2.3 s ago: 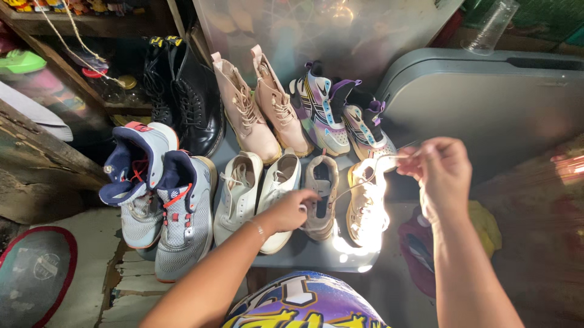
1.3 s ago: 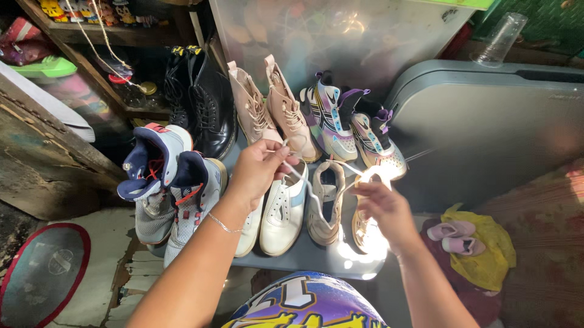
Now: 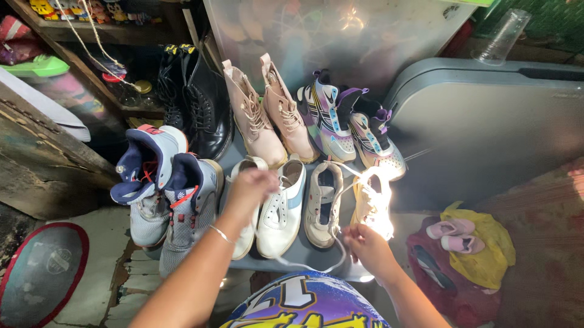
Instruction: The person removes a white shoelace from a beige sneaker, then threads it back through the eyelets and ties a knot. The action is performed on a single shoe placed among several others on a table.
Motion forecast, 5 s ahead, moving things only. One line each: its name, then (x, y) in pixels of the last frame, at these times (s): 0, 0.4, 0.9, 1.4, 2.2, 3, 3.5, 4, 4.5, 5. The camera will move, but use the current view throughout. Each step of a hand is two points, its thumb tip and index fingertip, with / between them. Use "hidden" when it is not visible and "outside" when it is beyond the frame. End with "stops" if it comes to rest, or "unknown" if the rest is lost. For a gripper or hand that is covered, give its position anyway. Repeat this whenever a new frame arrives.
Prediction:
white shoelace: (336, 255) (333, 212) (329, 229) (327, 229) (329, 233) (329, 234) (328, 231) (325, 230) (310, 238) (307, 234)
left hand: (274, 178)/(276, 176) (310, 227)/(309, 228) (314, 227)/(310, 229) (314, 226)/(311, 229) (321, 223)/(310, 218) (312, 225)/(308, 214) (319, 222)/(309, 214) (315, 216)/(310, 218) (312, 215)/(311, 218) (307, 205)/(306, 206)
right hand: (346, 239)/(343, 236) (330, 230)/(330, 221) (330, 227)/(327, 223) (330, 226)/(327, 222) (329, 227)/(326, 223) (328, 227)/(327, 224) (329, 227)/(327, 223) (324, 233)/(326, 223) (322, 238)/(326, 223) (321, 237)/(327, 222)

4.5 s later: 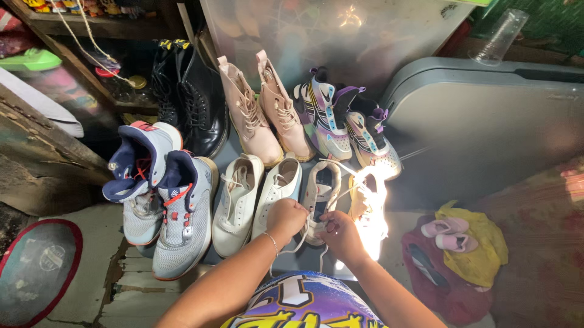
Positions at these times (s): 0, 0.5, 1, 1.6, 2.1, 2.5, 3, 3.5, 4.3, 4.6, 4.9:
white shoelace: (304, 236) (302, 232) (300, 191) (296, 161) (328, 191) (326, 191) (320, 183) (333, 188) (332, 195) (339, 183) (334, 162)
left hand: (306, 213)/(305, 216) (302, 202)/(301, 204) (273, 122)/(276, 130) (259, 68)/(262, 72) (313, 211)/(306, 207) (313, 212)/(305, 208) (304, 184)/(298, 184) (309, 209)/(316, 185) (317, 212)/(317, 197) (326, 186)/(324, 186) (330, 140)/(328, 147)
right hand: (316, 236)/(321, 221) (316, 235)/(321, 220) (318, 235)/(322, 220) (326, 231)/(323, 218) (326, 233)/(334, 214) (326, 231)/(334, 209) (325, 228)/(333, 207) (328, 219)/(330, 213) (341, 201)/(344, 198) (355, 181)/(348, 180) (369, 158)/(365, 153)

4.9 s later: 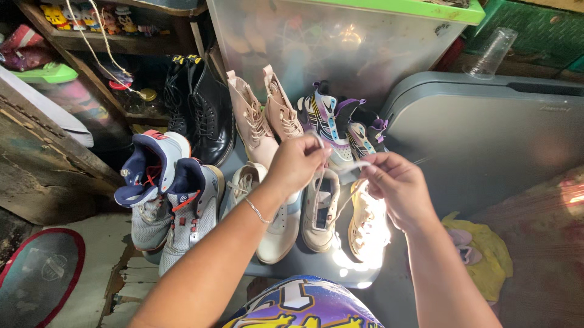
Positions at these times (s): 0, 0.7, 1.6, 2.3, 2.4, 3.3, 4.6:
white shoelace: (336, 170) (335, 158) (327, 188) stops
left hand: (331, 149)/(330, 157) (353, 95)/(355, 96) (309, 224)/(317, 189) (318, 250)/(314, 194) (318, 251)/(315, 193) (317, 244)/(314, 196) (315, 244)/(302, 223)
right hand: (369, 167)/(365, 162) (388, 129)/(383, 125) (346, 224)/(342, 223) (327, 226)/(333, 222) (328, 224)/(334, 222) (340, 221)/(340, 221) (343, 222)/(341, 223)

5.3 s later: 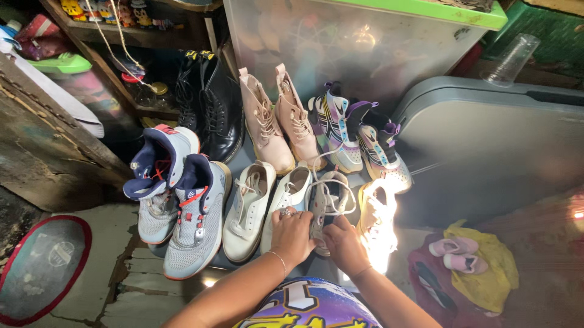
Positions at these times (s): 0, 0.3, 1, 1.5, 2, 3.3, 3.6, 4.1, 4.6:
white shoelace: (333, 191) (333, 192) (334, 197) (331, 199) (330, 200) (337, 179) (348, 152) (352, 142) (351, 152)
left hand: (321, 243)/(310, 222) (317, 242)/(310, 221) (318, 244)/(309, 223) (320, 243)/(308, 223) (319, 244)/(308, 223) (330, 191)/(325, 196) (344, 154)/(344, 155) (357, 127)/(362, 126) (375, 100)/(378, 99)
right hand: (325, 237)/(324, 233) (332, 241)/(328, 241) (344, 219)/(346, 222) (341, 230)/(346, 220) (330, 236)/(328, 232) (366, 189)/(364, 183) (380, 168)/(378, 160) (398, 149)/(397, 136) (419, 122)/(412, 113)

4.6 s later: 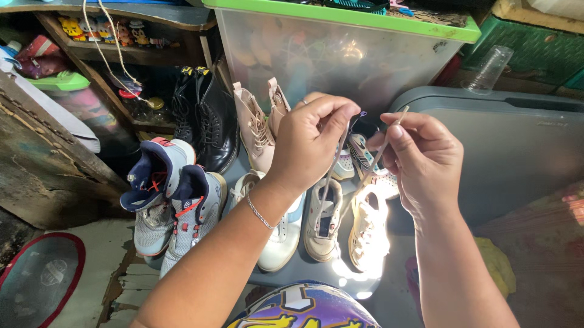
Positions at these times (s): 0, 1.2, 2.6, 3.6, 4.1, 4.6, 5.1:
white shoelace: (336, 159) (327, 198) (330, 214) (331, 205) stops
left hand: (353, 110)/(357, 109) (333, 108)/(329, 108) (308, 217)/(308, 212) (291, 188)/(294, 185) (315, 214)/(321, 203) (305, 220)/(322, 205) (300, 221)/(324, 207)
right hand: (395, 129)/(388, 121) (376, 157)/(376, 151) (325, 250)/(326, 233) (372, 214)/(375, 209) (332, 231)/(331, 224) (322, 233)/(322, 231) (325, 236)/(323, 236)

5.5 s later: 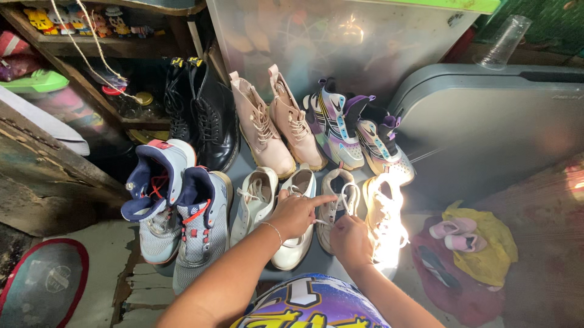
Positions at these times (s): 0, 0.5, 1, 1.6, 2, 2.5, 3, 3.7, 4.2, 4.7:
white shoelace: (344, 200) (345, 201) (346, 200) (345, 201) (343, 199) (343, 200) (338, 208) (336, 213) (311, 194) (327, 217)
left hand: (313, 217)/(337, 199) (316, 220)/(338, 200) (317, 222)/(338, 199) (316, 220)/(337, 197) (318, 231)/(335, 196) (321, 235)/(335, 197) (328, 216)/(320, 212) (320, 210)/(317, 213) (289, 156)/(292, 160) (313, 204)/(307, 191)
right hand: (338, 227)/(335, 228) (336, 230)/(337, 231) (333, 226)/(337, 227) (333, 230)/(336, 230) (331, 233)/(331, 230) (332, 224)/(336, 224) (332, 239)/(359, 222) (327, 238)/(344, 230) (328, 238)/(344, 232) (325, 234)/(339, 206)

